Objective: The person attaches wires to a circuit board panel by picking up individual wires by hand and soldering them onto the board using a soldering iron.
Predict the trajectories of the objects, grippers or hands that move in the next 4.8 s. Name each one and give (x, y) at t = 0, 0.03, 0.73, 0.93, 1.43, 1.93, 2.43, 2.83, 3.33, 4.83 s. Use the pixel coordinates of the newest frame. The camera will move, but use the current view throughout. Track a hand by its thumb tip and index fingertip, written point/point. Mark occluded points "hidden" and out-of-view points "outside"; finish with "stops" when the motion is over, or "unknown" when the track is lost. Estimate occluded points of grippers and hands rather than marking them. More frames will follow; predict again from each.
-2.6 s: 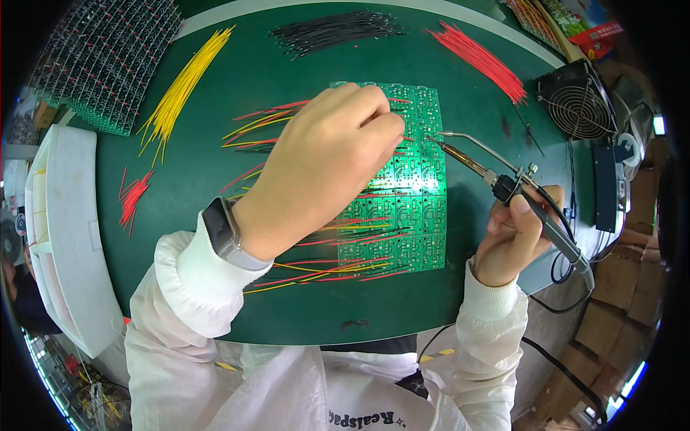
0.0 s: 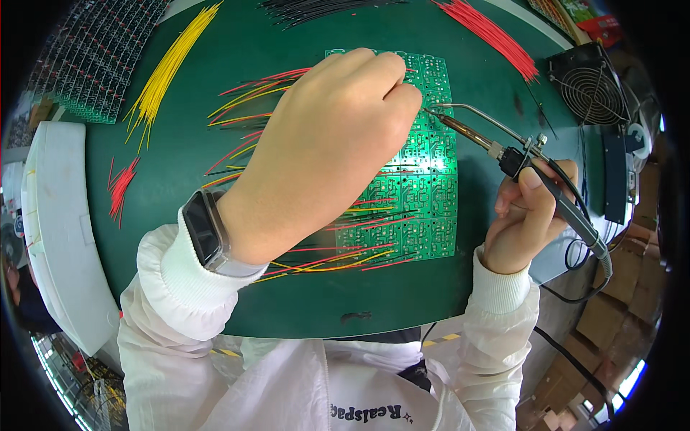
soldering iron: (513, 163) (514, 163) (531, 164) (524, 167) (525, 180) (526, 196) (543, 194) (523, 212) (511, 221) (524, 221)
red wire: (422, 110) (422, 110) (322, 108) stops
left hand: (387, 112)/(387, 105) (387, 113)/(388, 106) (473, 6)/(463, 7) (503, 31)/(507, 29) (508, 42)/(509, 39) outside (393, 155)/(403, 141) (385, 163)/(399, 149) (383, 161)/(397, 148) (386, 154)/(394, 145)
right hand: (529, 166)/(536, 173) (530, 167)/(537, 173) (544, 168)/(550, 176) (542, 174)/(548, 181) (542, 196)/(543, 187) (514, 220)/(542, 194) (543, 212)/(554, 197) (536, 226)/(541, 216) (528, 225)/(531, 236) (541, 232)/(537, 233)

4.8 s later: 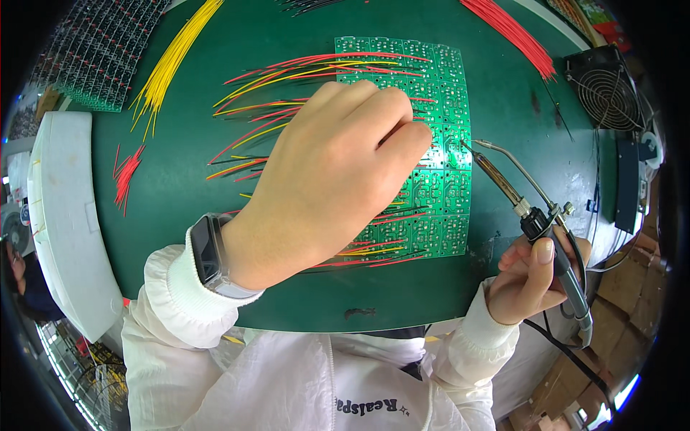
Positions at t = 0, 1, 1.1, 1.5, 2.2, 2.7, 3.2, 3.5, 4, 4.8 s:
soldering iron: (535, 224) (535, 230) (536, 228) (540, 232) (539, 252) (525, 253) (518, 249) (517, 249) (530, 252) (520, 257)
green circuit board panel: (408, 148) (408, 148) (408, 148) (408, 148) (403, 138) (377, 158) stops
red wire: (434, 144) (395, 139) stops
red wire: hidden hidden hidden hidden hidden (424, 174) (427, 174) (427, 174) (428, 174) (320, 186)
left hand: (399, 147)/(407, 139) (535, 29)/(539, 31) (546, 28)/(547, 29) (452, 106)/(458, 93) (404, 193)/(421, 185) (402, 191)/(417, 184) (402, 191)/(417, 184) (400, 193)/(419, 185) (399, 196)/(419, 185) (546, 37)/(541, 32)
right hand: (551, 238)/(547, 237) (546, 242)/(553, 248) (548, 241)/(553, 247) (552, 244)/(555, 249) (553, 267)/(549, 267) (542, 266)/(543, 267) (533, 258)/(539, 266) (532, 257)/(539, 265) (546, 263)/(543, 266) (539, 272)/(539, 266)

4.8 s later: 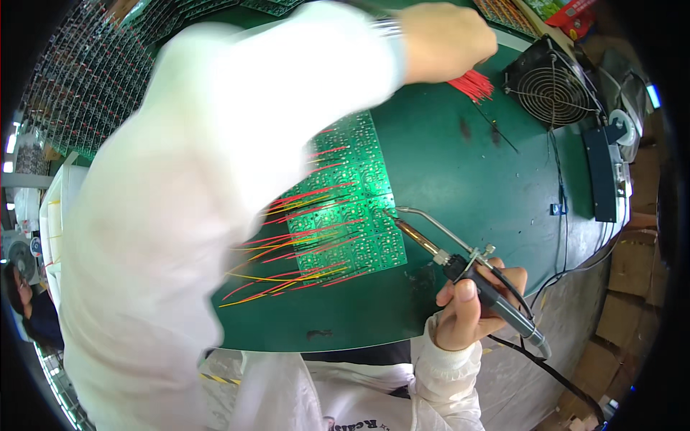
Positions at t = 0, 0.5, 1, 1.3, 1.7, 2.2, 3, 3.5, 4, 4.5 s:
soldering iron: (457, 268) (462, 266) (480, 268) (461, 302) (458, 300) (456, 297) (454, 298) (456, 298) (478, 278) (497, 92)
left hand: (474, 67)/(471, 64) (490, 74)/(484, 73) (432, 137)/(440, 129) (359, 257)/(366, 249) (358, 258)/(366, 248) (359, 258)/(371, 249) (360, 260)/(371, 249) (360, 259)/(371, 247) (354, 258)/(364, 250) (341, 268)/(350, 261)
right hand: (472, 278)/(484, 276) (455, 280)/(485, 276) (484, 278)/(495, 276) (470, 312)/(484, 307) (470, 308)/(481, 307) (467, 306)/(479, 304) (462, 307)/(478, 306) (463, 306)/(479, 307) (492, 288)/(496, 284) (516, 102)/(510, 101)

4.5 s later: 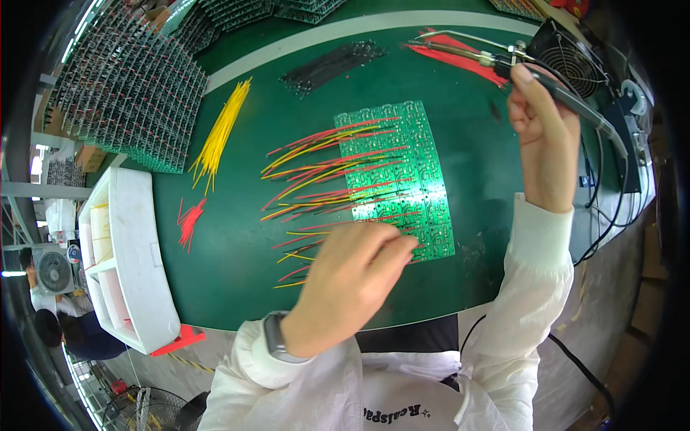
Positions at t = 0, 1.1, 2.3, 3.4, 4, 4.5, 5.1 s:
soldering iron: (507, 68) (491, 91) (487, 133) (480, 136) (478, 137) (477, 137) (490, 133)
yellow wire: hidden hidden (401, 116) (398, 122) (400, 123) (394, 124) (387, 124)
left hand: (390, 249)/(398, 240) (225, 80)/(224, 78) (380, 120)/(390, 111) (377, 126)/(385, 119) (378, 126)/(385, 120) unknown
right hand: (524, 74)/(519, 75) (497, 93)/(509, 94) (491, 140)/(508, 135) (485, 140)/(502, 137) unknown

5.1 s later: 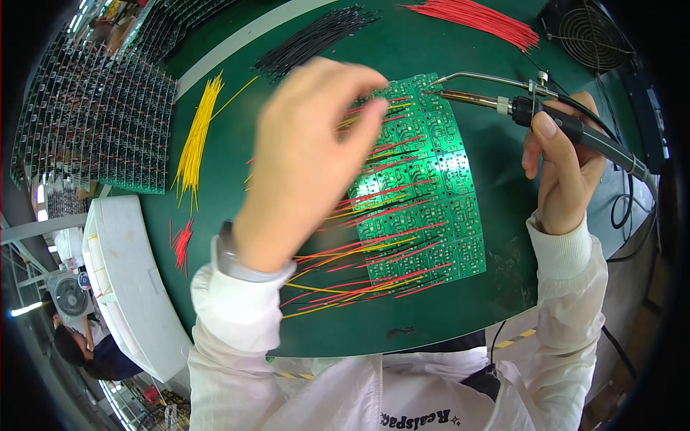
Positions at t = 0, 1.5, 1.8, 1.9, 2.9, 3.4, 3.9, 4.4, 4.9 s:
soldering iron: (524, 111) (537, 148) (534, 155) (534, 157) (529, 166) (527, 166) (538, 163) (536, 157) (538, 153)
yellow wire: (229, 102) (410, 135) (427, 141) (428, 142) (425, 143) (425, 144) (425, 143) (329, 173) (329, 173)
left hand: (363, 99)/(364, 82) (376, 136)/(382, 126) (399, 153)/(407, 144) (402, 154)/(409, 145) (401, 151)/(406, 143) (399, 152)/(406, 143) (400, 150)/(407, 141) (194, 115)/(183, 109) (192, 113)/(193, 112)
right hand: (536, 114)/(547, 113) (551, 152)/(562, 146) (547, 164)/(561, 156) (546, 168)/(561, 157) (538, 178)/(557, 162) (538, 177)/(555, 161) (552, 169)/(565, 160) (554, 164)/(565, 157) (551, 160)/(566, 156)

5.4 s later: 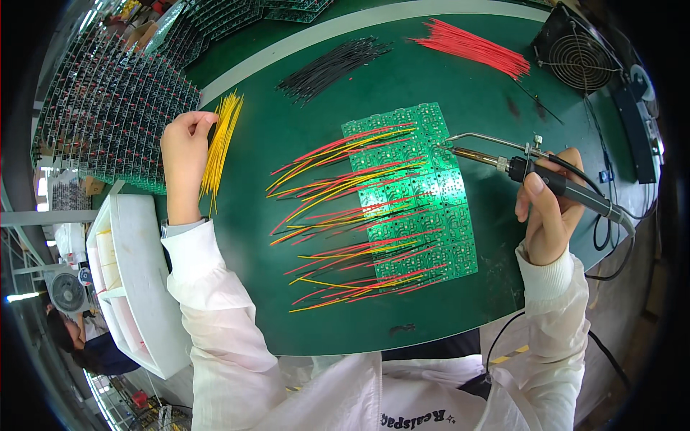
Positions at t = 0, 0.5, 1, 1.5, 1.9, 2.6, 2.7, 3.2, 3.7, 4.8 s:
soldering iron: (520, 169) (522, 174) (525, 217) (519, 220) (516, 220) (514, 220) (514, 221) (515, 219) (520, 219) (531, 219)
yellow wire: (217, 117) (264, 131) (336, 156) (431, 198) (431, 198) (430, 198) (430, 198) (429, 197) (429, 196) (358, 217)
left hand: (208, 117)/(209, 118) (316, 130)/(321, 116) (402, 213)/(414, 201) stops
right hand: (530, 174)/(545, 167) (533, 180)/(548, 176) (534, 225)/(552, 218) (526, 231)/(548, 221) (521, 233)/(543, 221) (520, 233)/(542, 222) (520, 234)/(542, 222) (520, 232)/(542, 221) (527, 228)/(547, 218) (539, 229)/(557, 220)

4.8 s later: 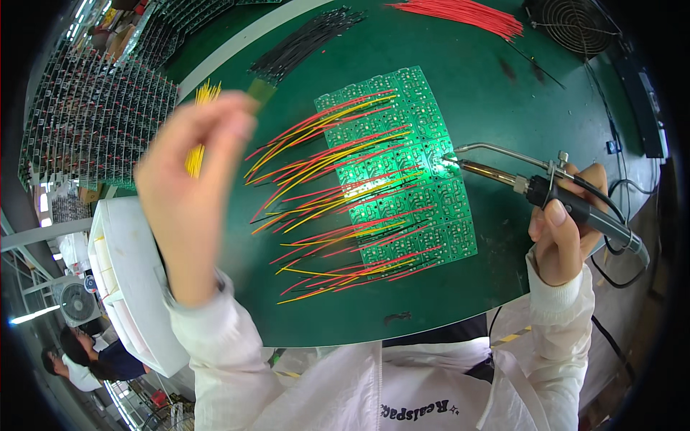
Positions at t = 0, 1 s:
soldering iron: (539, 191) (534, 236)
yellow wire: (259, 95) (423, 216)
left hand: (241, 128)/(238, 116) (392, 224)/(403, 217)
right hand: (550, 202)/(568, 191) (541, 253)/(566, 233)

